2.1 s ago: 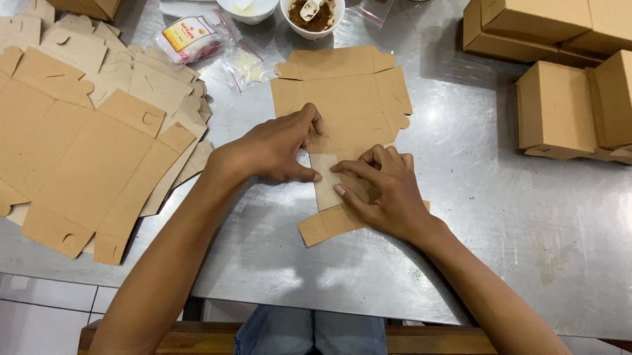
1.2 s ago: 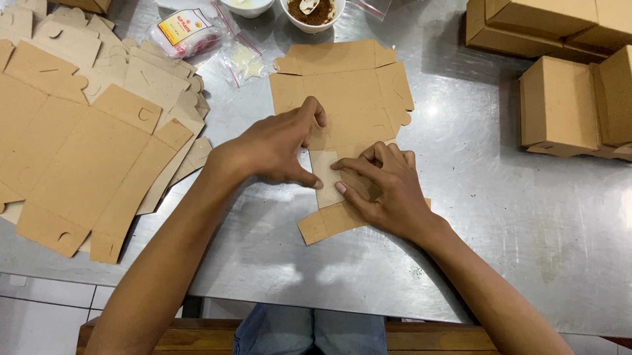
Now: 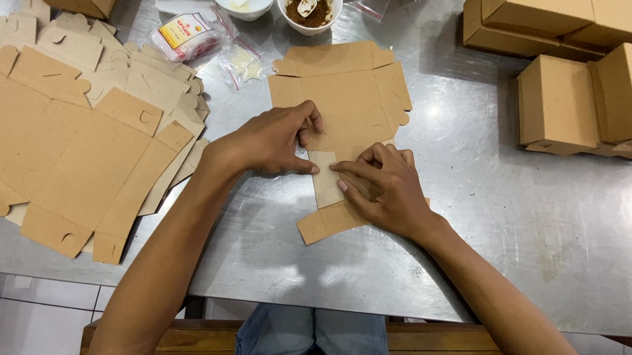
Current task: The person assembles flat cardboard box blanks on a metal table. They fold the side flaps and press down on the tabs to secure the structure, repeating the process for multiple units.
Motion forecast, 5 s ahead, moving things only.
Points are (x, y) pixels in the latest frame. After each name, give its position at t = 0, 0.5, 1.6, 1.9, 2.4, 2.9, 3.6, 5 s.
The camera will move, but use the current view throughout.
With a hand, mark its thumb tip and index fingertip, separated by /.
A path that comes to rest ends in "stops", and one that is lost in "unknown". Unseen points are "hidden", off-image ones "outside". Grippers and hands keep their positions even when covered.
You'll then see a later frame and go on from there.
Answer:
left hand: (310, 172)/(316, 133) (315, 196)/(323, 135) (314, 172)/(324, 148) (318, 185)/(323, 156) (301, 181)/(299, 159) (297, 183)/(302, 144) (363, 210)/(370, 132) (380, 210)/(377, 131)
right hand: (342, 184)/(335, 170) (341, 183)/(335, 169) (345, 181)/(341, 160) (350, 178)/(349, 149) (384, 159)/(388, 128) (419, 152)/(415, 118) (406, 131)/(419, 114) (398, 134)/(403, 109)

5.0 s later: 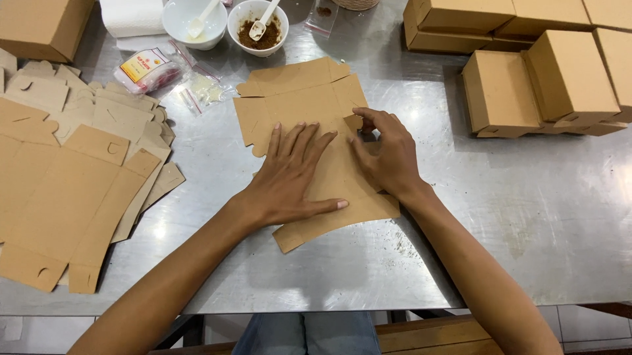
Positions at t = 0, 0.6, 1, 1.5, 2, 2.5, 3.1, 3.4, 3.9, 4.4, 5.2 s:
flat brown cardboard box blank: (313, 148) (338, 109) (344, 188) (317, 174) (317, 182) stops
left hand: (345, 208)/(334, 135) (355, 207)/(360, 190) (303, 149)/(295, 131) (234, 87)/(250, 72) (345, 187)/(346, 159) (339, 190)/(341, 178) (343, 197)/(343, 192) (346, 198)/(349, 192) (344, 197)/(347, 191) (343, 195)/(343, 190) (344, 192)/(345, 188)
right hand: (355, 136)/(355, 112) (399, 112)/(413, 115) (452, 207)/(429, 153) (375, 169)/(369, 178) (360, 173)/(351, 162) (353, 178)/(348, 137) (351, 188)/(346, 124) (356, 172)/(347, 122) (354, 179)/(348, 122) (349, 199)/(347, 119) (358, 169)/(352, 116)

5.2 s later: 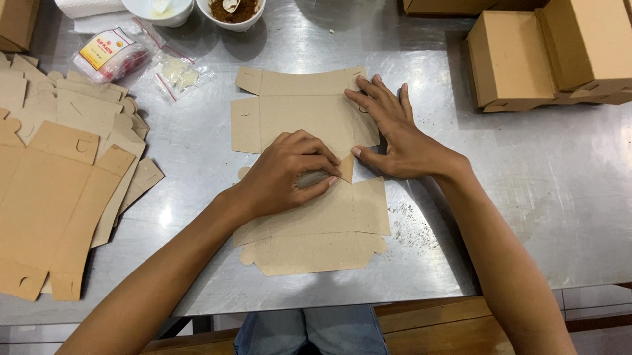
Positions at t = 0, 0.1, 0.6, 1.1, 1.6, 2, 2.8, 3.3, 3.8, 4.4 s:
left hand: (336, 182)/(338, 177) (337, 182)/(339, 176) (335, 181)/(337, 177) (336, 181)/(337, 176) (253, 170)/(249, 172) (236, 185)/(239, 169) (247, 184)/(260, 173) (261, 172)/(267, 158) (257, 157)/(258, 140) (265, 179)/(262, 145)
right hand: (352, 154)/(343, 95) (353, 154)/(343, 95) (346, 171)/(342, 96) (345, 185)/(340, 97) (346, 166)/(341, 99) (351, 157)/(338, 101) (345, 180)/(298, 152) (334, 173)/(286, 159) (303, 186)/(274, 178) (300, 186)/(274, 173)

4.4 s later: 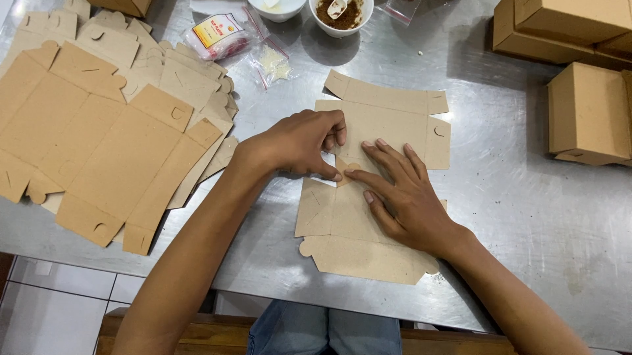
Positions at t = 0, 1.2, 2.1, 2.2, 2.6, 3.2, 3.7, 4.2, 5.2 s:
left hand: (334, 179)/(337, 146) (333, 157)/(338, 142) (334, 184)/(341, 148) (334, 176)/(340, 147) (333, 159)/(340, 145) (335, 171)/(341, 147) (334, 184)/(341, 148) (334, 164)/(341, 145) (335, 162)/(341, 146)

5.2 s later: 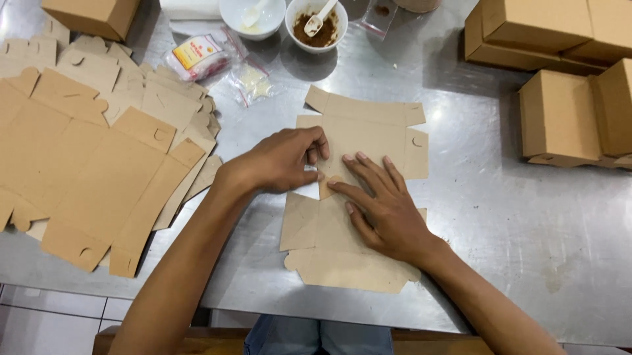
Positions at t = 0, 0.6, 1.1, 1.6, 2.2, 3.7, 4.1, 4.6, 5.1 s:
flat brown cardboard box blank: (359, 189) (361, 189) (362, 187) (377, 192) (382, 152) (359, 171) stops
left hand: (317, 176)/(322, 159) (316, 173)/(322, 158) (313, 186)/(320, 179) (329, 178)/(333, 165) (338, 137)/(338, 115) (387, 216)/(400, 161) (384, 219)/(395, 173) (387, 221)/(388, 175) (387, 220)/(388, 176)
right hand: (350, 204)/(330, 187) (353, 203)/(331, 185) (417, 197)/(387, 180) (437, 197)/(433, 189) (460, 148)/(455, 135) (425, 150)/(403, 169) (414, 156)/(407, 149) (399, 184)/(405, 108) (394, 175)/(408, 107)

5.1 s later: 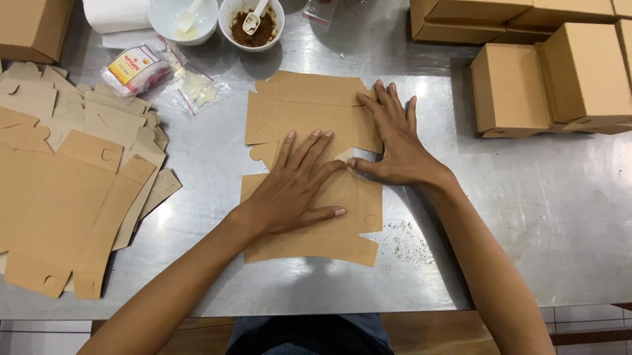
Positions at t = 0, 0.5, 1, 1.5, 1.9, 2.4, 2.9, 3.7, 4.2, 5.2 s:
left hand: (345, 211)/(343, 166) (345, 211)/(343, 166) (344, 211)/(343, 165) (345, 211)/(344, 165) (345, 212)/(343, 165) (345, 211)/(342, 164) (323, 187)/(327, 151) (253, 170)/(251, 137) (248, 163)/(243, 146) (262, 166)/(253, 148)
right hand: (349, 165)/(357, 96) (349, 153)/(357, 97) (355, 178)/(354, 100) (349, 155)/(359, 97) (349, 154)/(361, 92) (352, 175)/(357, 97) (350, 154)/(358, 99) (349, 162)/(349, 111) (347, 182)/(322, 136) (346, 174)/(305, 149)

